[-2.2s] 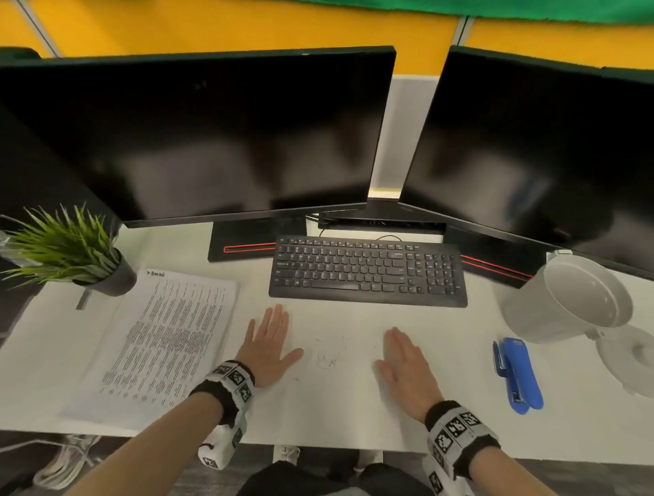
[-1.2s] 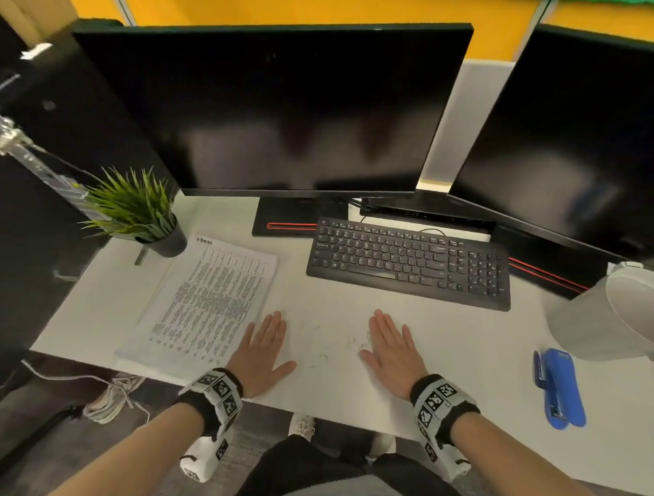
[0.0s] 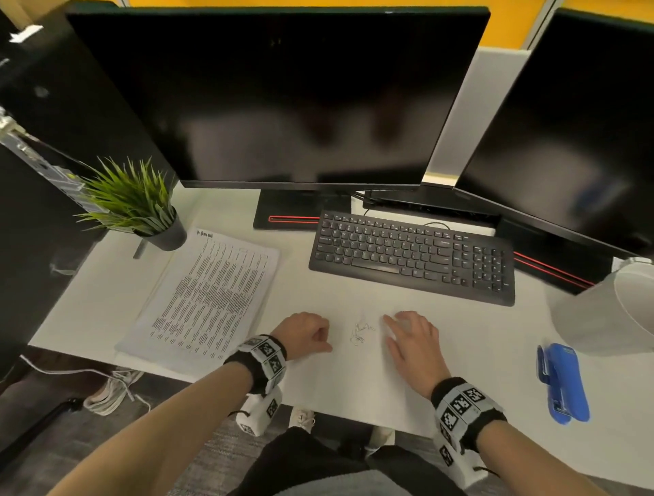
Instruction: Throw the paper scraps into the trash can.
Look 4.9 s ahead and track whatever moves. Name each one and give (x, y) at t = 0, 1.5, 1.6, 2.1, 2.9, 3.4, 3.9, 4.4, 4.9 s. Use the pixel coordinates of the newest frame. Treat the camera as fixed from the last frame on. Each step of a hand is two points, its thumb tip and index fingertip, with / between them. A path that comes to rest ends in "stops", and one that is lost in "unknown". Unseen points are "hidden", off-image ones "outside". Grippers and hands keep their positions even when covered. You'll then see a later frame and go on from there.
small white paper scraps: (361, 331) (355, 328) (368, 326) (405, 307) (419, 311) (585, 281) outside (497, 329) (361, 332)
left hand: (332, 348)/(322, 343) (341, 334)/(347, 310) (348, 333)/(362, 313) (341, 338)/(351, 348) (353, 320)/(367, 321) (464, 268)/(473, 272) (639, 278)/outside outside (428, 268)/(432, 269)
right hand: (387, 338)/(384, 320) (377, 314)/(373, 317) (383, 314)/(380, 315) (407, 310)/(405, 309) (423, 314)/(420, 315) (575, 289)/(570, 291) outside (596, 370)/(587, 355) (518, 317)/(541, 299)

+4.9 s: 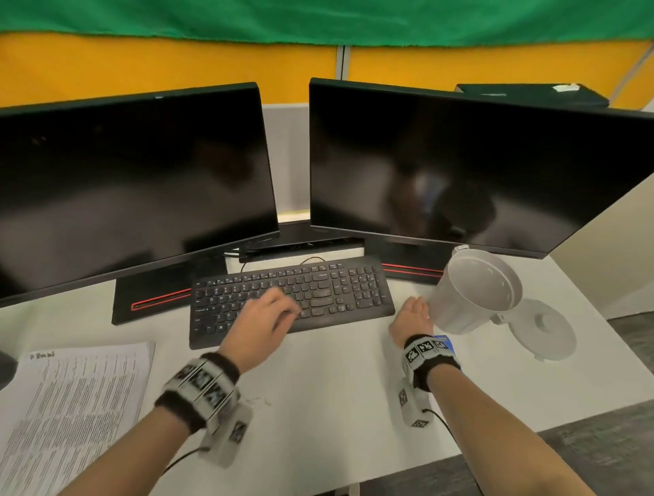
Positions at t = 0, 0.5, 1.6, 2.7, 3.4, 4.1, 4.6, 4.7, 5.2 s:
left hand: (297, 314)/(303, 313) (216, 387)/(221, 381) (184, 404)/(197, 397) (270, 401)/(277, 399) (269, 385)/(281, 385) (364, 278)/(368, 274) (460, 263)/(465, 264) (471, 261)/(479, 264) (468, 260)/(478, 262)
right hand: (400, 322)/(413, 299) (334, 400)/(324, 357) (270, 417)/(248, 407) (314, 377)/(308, 380) (342, 365)/(335, 366) (484, 275)/(485, 274) (500, 330)/(491, 321) (470, 358)/(462, 353) (422, 389)/(408, 386)

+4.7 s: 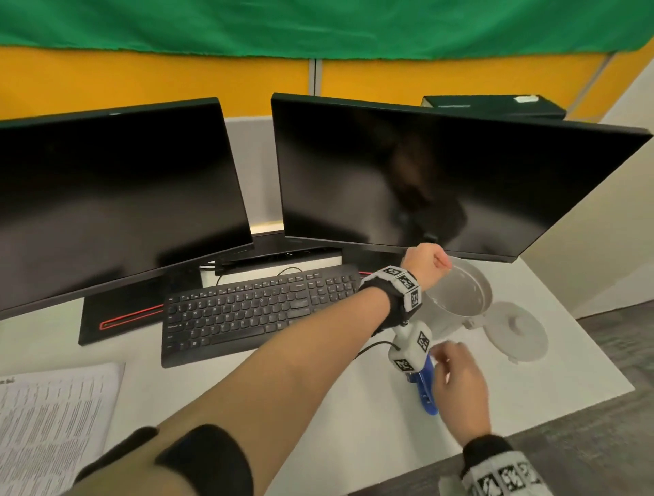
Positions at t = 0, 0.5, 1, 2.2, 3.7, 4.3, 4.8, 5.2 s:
left hand: (441, 268)/(449, 270) (438, 267)/(447, 268) (224, 366)/(225, 368) (220, 430)/(220, 421) (249, 409)/(248, 406) (247, 397)/(244, 399) (240, 394)/(241, 395) (223, 378)/(218, 377)
right hand: (442, 365)/(434, 359) (398, 398)/(384, 396) (291, 414)/(287, 389) (261, 424)/(255, 401) (292, 395)/(289, 400) (289, 392)/(288, 395) (286, 387)/(284, 392) (304, 378)/(298, 381)

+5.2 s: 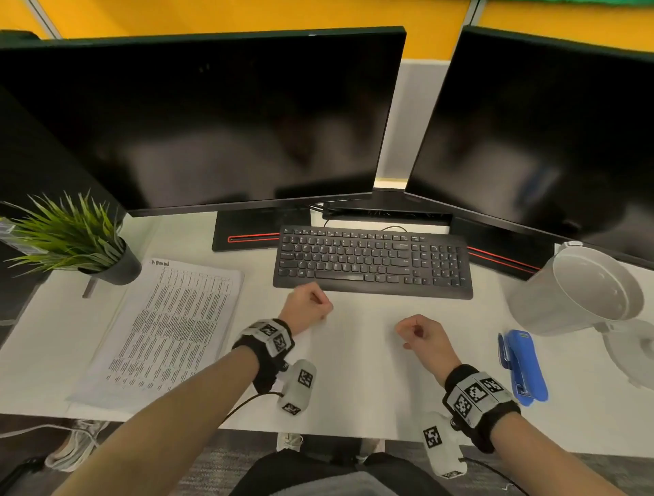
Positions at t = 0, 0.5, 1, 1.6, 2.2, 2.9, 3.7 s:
left hand: (327, 308)/(326, 306) (489, 252)/(489, 248) (588, 270)/(595, 264) (581, 256)/(595, 257) (330, 340)/(331, 331) (339, 323)/(340, 328) (326, 294)/(326, 292)
right hand: (399, 331)/(397, 331) (618, 256)/(615, 261) (636, 285)/(639, 290) (618, 310)/(614, 300) (433, 340)/(427, 334) (424, 339)/(416, 335) (426, 356)/(417, 352)

